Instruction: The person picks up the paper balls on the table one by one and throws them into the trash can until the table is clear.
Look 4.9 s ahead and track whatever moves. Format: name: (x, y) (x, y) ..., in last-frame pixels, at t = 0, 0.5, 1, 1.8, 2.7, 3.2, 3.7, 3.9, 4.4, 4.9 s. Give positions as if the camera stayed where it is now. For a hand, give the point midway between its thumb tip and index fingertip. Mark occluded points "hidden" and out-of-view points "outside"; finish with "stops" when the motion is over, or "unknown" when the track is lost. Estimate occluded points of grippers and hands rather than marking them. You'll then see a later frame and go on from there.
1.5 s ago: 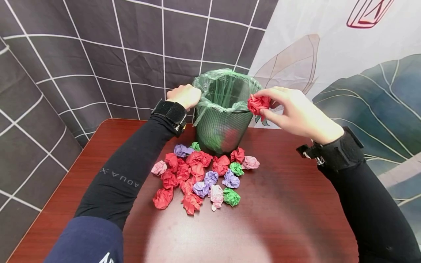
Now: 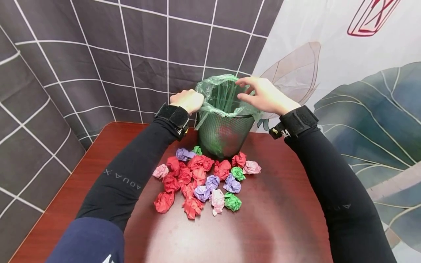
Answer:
pink crumpled paper ball: (252, 168) (252, 168) (252, 168) (249, 166) (252, 169) (260, 162) (266, 148) (270, 140) (275, 115) (263, 98)
right hand: (240, 89) (267, 104) (267, 142) (251, 165) (253, 169) (262, 162) (270, 147) (273, 138) (276, 113) (265, 95)

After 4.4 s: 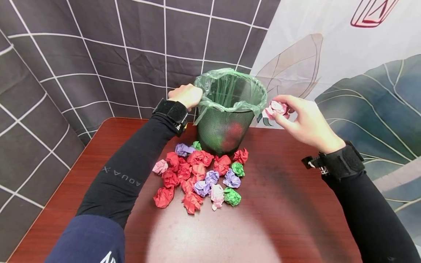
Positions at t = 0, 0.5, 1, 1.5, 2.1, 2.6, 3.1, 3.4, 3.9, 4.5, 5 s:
pink crumpled paper ball: (276, 110) (264, 92) (248, 84) hidden hidden hidden hidden hidden hidden hidden hidden
right hand: (277, 108) (265, 90) (249, 81) (242, 83) (267, 97) (272, 117) (259, 138) (253, 147) (245, 158) (242, 157) (246, 155)

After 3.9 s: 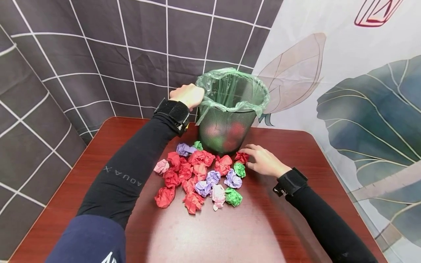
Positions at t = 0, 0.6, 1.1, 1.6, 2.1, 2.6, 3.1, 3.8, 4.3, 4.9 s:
red crumpled paper ball: (242, 157) (242, 157) (244, 156) (247, 154) (252, 146) (265, 128) (272, 99) (254, 82) hidden hidden
right hand: (246, 158) (243, 157) (247, 155) (249, 154) (254, 146) (267, 126) (275, 96) (257, 77) (250, 86) (273, 106)

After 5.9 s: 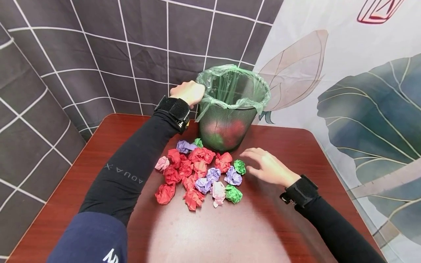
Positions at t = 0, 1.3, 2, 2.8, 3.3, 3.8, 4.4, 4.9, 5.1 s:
green crumpled paper ball: (239, 167) (246, 167) (252, 149) (268, 103) (259, 82) hidden hidden hidden hidden
right hand: (247, 162) (245, 167) (251, 149) (265, 101) (256, 79) (241, 83) (256, 94) (251, 144) (246, 162)

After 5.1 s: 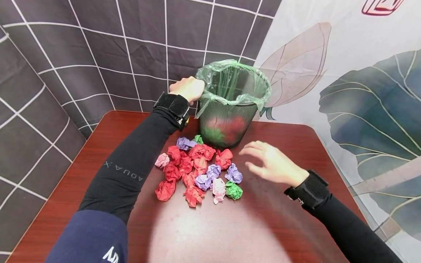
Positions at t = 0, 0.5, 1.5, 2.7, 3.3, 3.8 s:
green crumpled paper ball: (234, 191) (233, 190) (238, 187) (254, 128) (259, 98) (257, 75)
right hand: (246, 160) (236, 189) (237, 188) (252, 127) (257, 95) (255, 72)

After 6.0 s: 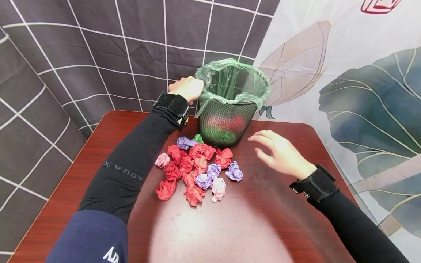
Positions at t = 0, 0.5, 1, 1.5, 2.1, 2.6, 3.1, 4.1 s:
purple crumpled paper ball: (234, 172) (234, 172) (234, 173) (234, 174) (235, 174) (237, 172) (240, 157) (255, 87)
right hand: (256, 145) (243, 167) (236, 175) (235, 176) (238, 178) (240, 176) (245, 162) (259, 90)

